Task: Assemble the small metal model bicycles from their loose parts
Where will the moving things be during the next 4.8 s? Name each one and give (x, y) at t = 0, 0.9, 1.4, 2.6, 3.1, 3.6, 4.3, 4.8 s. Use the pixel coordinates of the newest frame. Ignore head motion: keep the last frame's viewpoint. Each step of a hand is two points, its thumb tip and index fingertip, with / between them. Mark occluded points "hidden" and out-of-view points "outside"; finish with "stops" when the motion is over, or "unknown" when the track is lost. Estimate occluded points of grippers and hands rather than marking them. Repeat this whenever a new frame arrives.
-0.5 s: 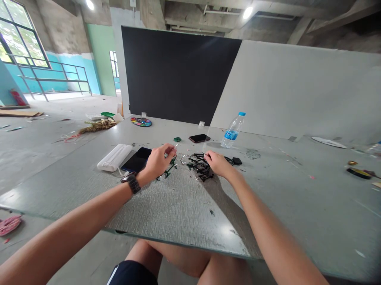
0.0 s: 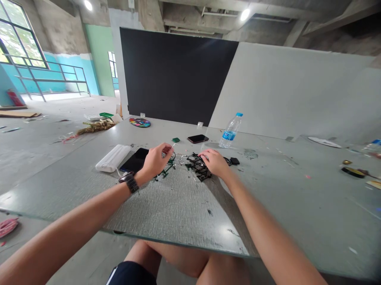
left hand: (173, 150)/(172, 151) (178, 154)/(178, 155) (179, 158)/(180, 158) (178, 158)/(180, 158) (179, 157)/(182, 159) (183, 160)/(184, 159) (181, 159)/(180, 157) (181, 160)/(179, 158)
right hand: (203, 155)/(199, 156) (200, 151)/(197, 153) (186, 155)/(183, 152) (186, 156)/(183, 153) (186, 157)/(183, 154) (188, 154)/(185, 153) (193, 162)/(188, 160) (189, 167)/(185, 161)

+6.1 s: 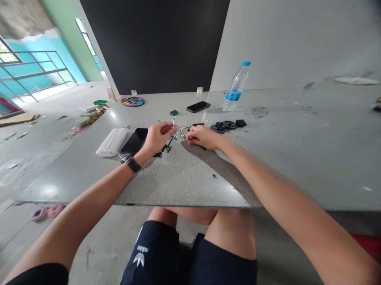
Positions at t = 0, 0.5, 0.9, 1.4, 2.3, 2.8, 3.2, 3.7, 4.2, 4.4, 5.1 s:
left hand: (177, 129)/(176, 128) (177, 128)/(177, 127) (177, 127)/(177, 126) (176, 128)/(174, 127) (180, 129)/(176, 126) (181, 131)/(179, 126) (176, 121)/(177, 123) (173, 117)/(175, 125) (173, 117)/(176, 125) (175, 120)/(177, 125) (177, 123)/(175, 127)
right hand: (189, 142)/(189, 144) (189, 143)/(191, 143) (188, 137)/(188, 139) (184, 122)/(180, 123) (182, 124)/(179, 123) (180, 128)/(178, 130) (181, 126)/(182, 127) (180, 127)/(185, 120) (181, 125)/(187, 120) (181, 125)/(186, 121) (181, 125)/(181, 121)

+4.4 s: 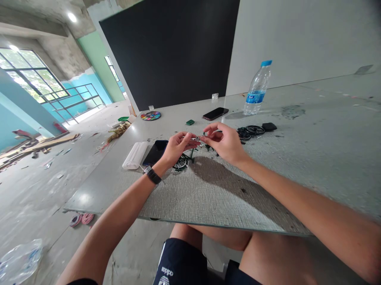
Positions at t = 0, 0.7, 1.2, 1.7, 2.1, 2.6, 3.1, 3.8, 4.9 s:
left hand: (193, 133)/(195, 137) (194, 135)/(192, 139) (199, 143)/(195, 140) (198, 145)/(198, 142) (198, 146)/(197, 144) (194, 141)/(194, 140) (195, 140)/(194, 139) (192, 138)/(194, 139) (191, 135)/(193, 140)
right hand: (199, 138)/(204, 133) (199, 138)/(198, 133) (198, 140)/(199, 136) (199, 140)/(198, 139) (240, 142)/(240, 141) (233, 138)/(230, 138) (222, 134)/(219, 138) (220, 160)/(220, 160) (196, 166)/(203, 165)

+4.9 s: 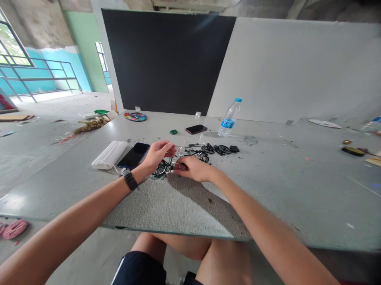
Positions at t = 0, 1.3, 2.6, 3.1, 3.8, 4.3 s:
left hand: (174, 142)/(174, 148) (175, 144)/(177, 146) (176, 145)/(178, 147) (176, 146)/(177, 146) (177, 148)/(174, 149) (178, 149)/(174, 150)
right hand: (173, 172)/(179, 173) (191, 146)/(191, 149) (190, 166)/(181, 169) (191, 148)/(181, 147) (186, 152)/(174, 149) (186, 152)/(175, 150)

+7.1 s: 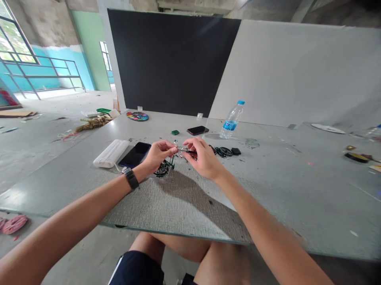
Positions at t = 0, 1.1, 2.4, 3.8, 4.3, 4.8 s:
green model bicycle: (164, 165) (164, 165) (164, 165) (166, 159) (167, 155) (171, 153)
small silver handlebar piece: (178, 147) (180, 149) hidden (186, 147) stops
left hand: (179, 148)/(175, 150) (180, 151)/(175, 151) (176, 143)/(172, 137) (168, 151)/(165, 155) (166, 143)/(166, 145) (170, 136)/(172, 142)
right hand: (185, 152)/(184, 147) (184, 150)/(187, 148) (196, 153)/(196, 151) (188, 147)/(186, 144) (188, 148)/(185, 144) (185, 147)/(185, 145)

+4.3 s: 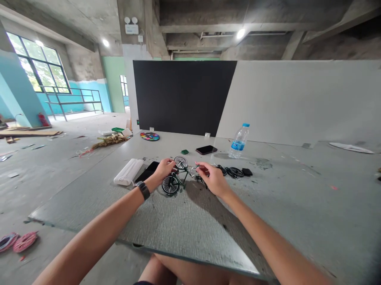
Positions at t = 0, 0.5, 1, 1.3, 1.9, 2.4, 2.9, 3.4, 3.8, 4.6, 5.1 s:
green model bicycle: (177, 175) (182, 173) (182, 174) (181, 176) (180, 176) (181, 177) (181, 179) (181, 180) (181, 181) (180, 173) (182, 168)
left hand: (177, 163)/(176, 165) (181, 158)/(182, 162) (185, 163)/(180, 162) (185, 163)/(183, 165) (185, 165)/(185, 167) (186, 166)/(185, 168) (185, 167)/(185, 171) (186, 168)/(185, 178) (187, 170)/(185, 180) (181, 163)/(181, 168) (175, 155)/(184, 161)

